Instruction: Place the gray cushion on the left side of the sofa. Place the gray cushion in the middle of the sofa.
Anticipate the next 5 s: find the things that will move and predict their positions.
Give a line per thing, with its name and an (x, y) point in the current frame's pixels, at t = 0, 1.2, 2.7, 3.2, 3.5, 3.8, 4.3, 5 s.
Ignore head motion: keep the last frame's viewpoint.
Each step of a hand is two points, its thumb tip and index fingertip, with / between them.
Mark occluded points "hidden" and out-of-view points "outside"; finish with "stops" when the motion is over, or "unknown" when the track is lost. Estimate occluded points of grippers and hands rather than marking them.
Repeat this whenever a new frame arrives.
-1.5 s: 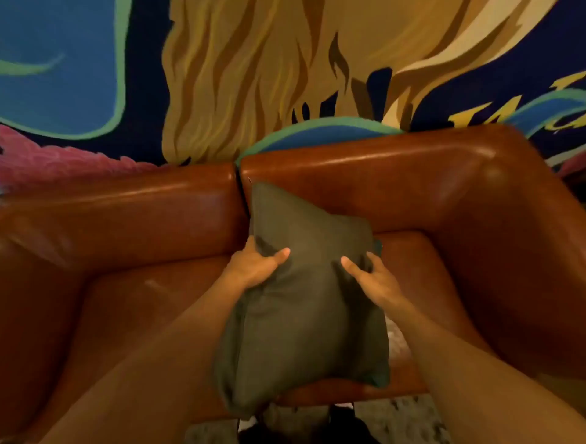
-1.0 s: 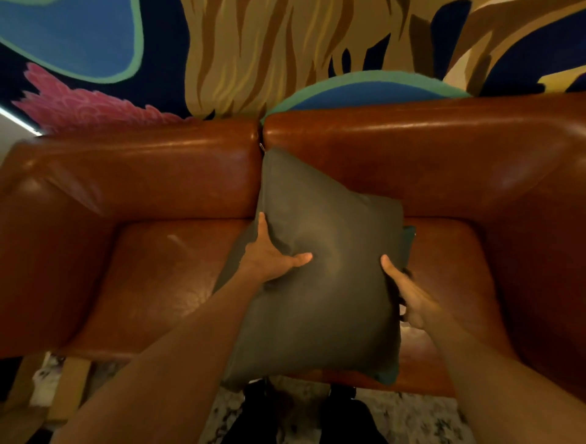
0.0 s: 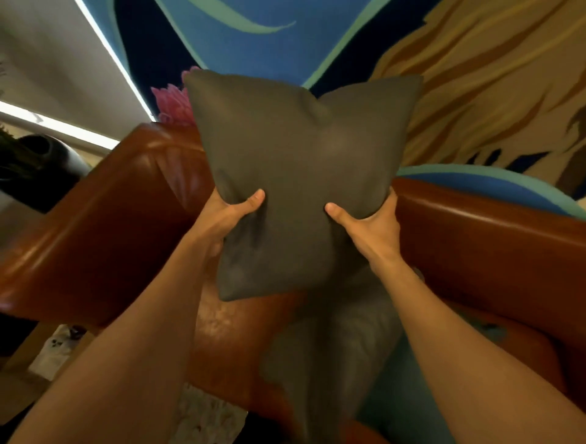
gray cushion with dented top: (300, 183) (266, 231) stops
olive-gray cushion: (334, 352) (334, 352) (446, 375) (441, 372) (422, 341) (423, 318) (390, 251) (376, 267)
left hand: (269, 195)/(252, 181) (226, 243)/(219, 244) (398, 343)/(385, 340) (387, 330)/(387, 344) (368, 317)/(361, 316) (365, 302)/(355, 289) (337, 283)/(328, 269) (345, 284)/(322, 264)
right hand: (326, 204)/(382, 180) (282, 271)/(316, 263) (463, 370)/(503, 363) (459, 367)/(496, 357) (448, 334)/(469, 320) (450, 308)/(461, 294) (419, 297)/(435, 277) (421, 299)/(434, 282)

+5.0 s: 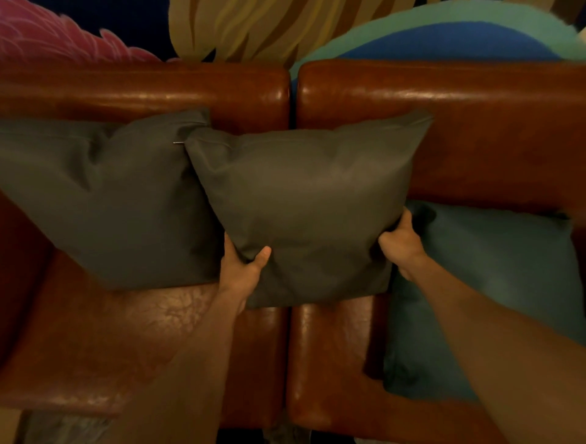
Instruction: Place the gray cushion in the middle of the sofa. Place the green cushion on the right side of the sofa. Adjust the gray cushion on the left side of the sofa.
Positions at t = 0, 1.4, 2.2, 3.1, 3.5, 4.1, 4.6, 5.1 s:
gray cushion with dented top: (124, 201) (124, 201) (124, 201) (124, 201) (124, 201) (124, 201) (131, 196) (65, 198)
green cushion: (485, 293) (496, 304) (535, 193) (366, 291) stops
left hand: (271, 249)/(238, 227) (468, 271)/(406, 264) (507, 251)/(446, 217) (400, 258)/(404, 256) (249, 249)/(250, 250) (98, 245)/(68, 241) (73, 237)/(58, 209) (5, 247)/outside
right hand: (381, 237)/(394, 208) (552, 284)/(575, 293) outside (478, 255)/(487, 264) (296, 255)/(304, 255) (157, 238)/(219, 215) (134, 235)/(201, 205) (61, 231)/(122, 193)

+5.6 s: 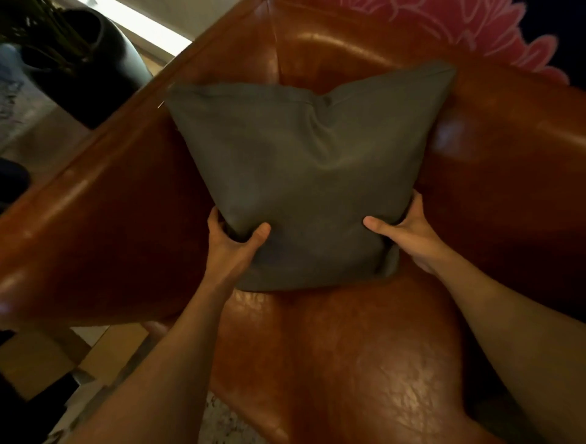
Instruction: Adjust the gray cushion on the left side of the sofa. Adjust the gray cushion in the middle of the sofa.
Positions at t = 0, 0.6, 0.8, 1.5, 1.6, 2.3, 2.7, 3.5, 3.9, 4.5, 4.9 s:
gray cushion with dented top: (311, 185) (298, 178) (298, 178) (295, 177) (296, 179) (266, 179) stops
olive-gray cushion: (522, 421) (522, 421) (522, 421) (522, 421) (522, 421) (522, 421) (522, 421) outside outside outside outside
left hand: (274, 223)/(224, 200) (268, 221)/(222, 214) (269, 219)/(223, 215) (266, 222)/(216, 213) (264, 224)/(213, 214) (396, 330)/(370, 308) outside/(533, 371) outside outside outside/(562, 312) outside
right hand: (361, 220)/(394, 184) (356, 212)/(382, 174) (353, 211)/(378, 177) (351, 214)/(377, 183) (352, 214)/(382, 182) (453, 337)/(456, 315) outside outside outside outside outside

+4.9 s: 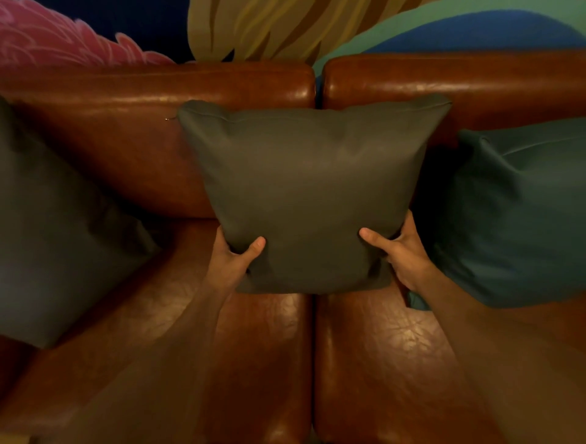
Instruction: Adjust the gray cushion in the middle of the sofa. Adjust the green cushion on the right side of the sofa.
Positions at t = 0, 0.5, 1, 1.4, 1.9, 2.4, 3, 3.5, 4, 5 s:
olive-gray cushion: (313, 197) (330, 195) (323, 194) (317, 193) (314, 194) (307, 198) stops
green cushion: (515, 215) (515, 215) (515, 215) (515, 215) (515, 215) (515, 215) (515, 215) (503, 199) (507, 195) outside
left hand: (268, 239)/(241, 217) (281, 233)/(248, 215) (279, 230)/(256, 218) (275, 234)/(260, 224) (265, 244)/(248, 235) (275, 291)/(276, 290) (398, 292)/(401, 291) (532, 253)/(454, 220) (554, 239)/(485, 213) outside
right hand: (356, 234)/(383, 204) (372, 234)/(397, 208) (376, 231)/(405, 202) (368, 234)/(391, 208) (377, 248)/(405, 219) (380, 295)/(384, 293) (470, 305)/(475, 304) outside outside outside

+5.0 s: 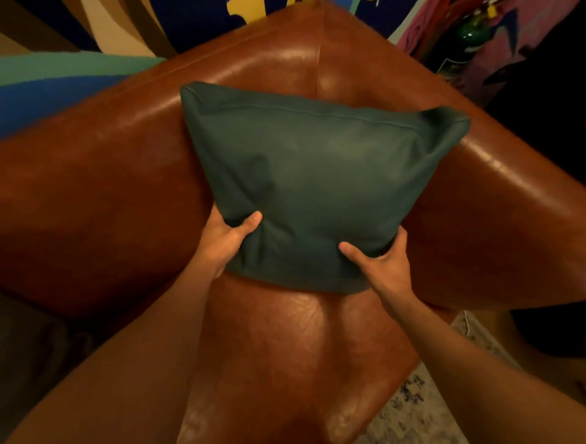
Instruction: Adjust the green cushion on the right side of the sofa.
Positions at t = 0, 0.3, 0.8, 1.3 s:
left hand: (265, 211)/(242, 195) (258, 209)/(228, 197) (256, 204)/(231, 198) (255, 230)/(220, 201)
right hand: (339, 245)/(381, 218) (349, 232)/(387, 215) stops

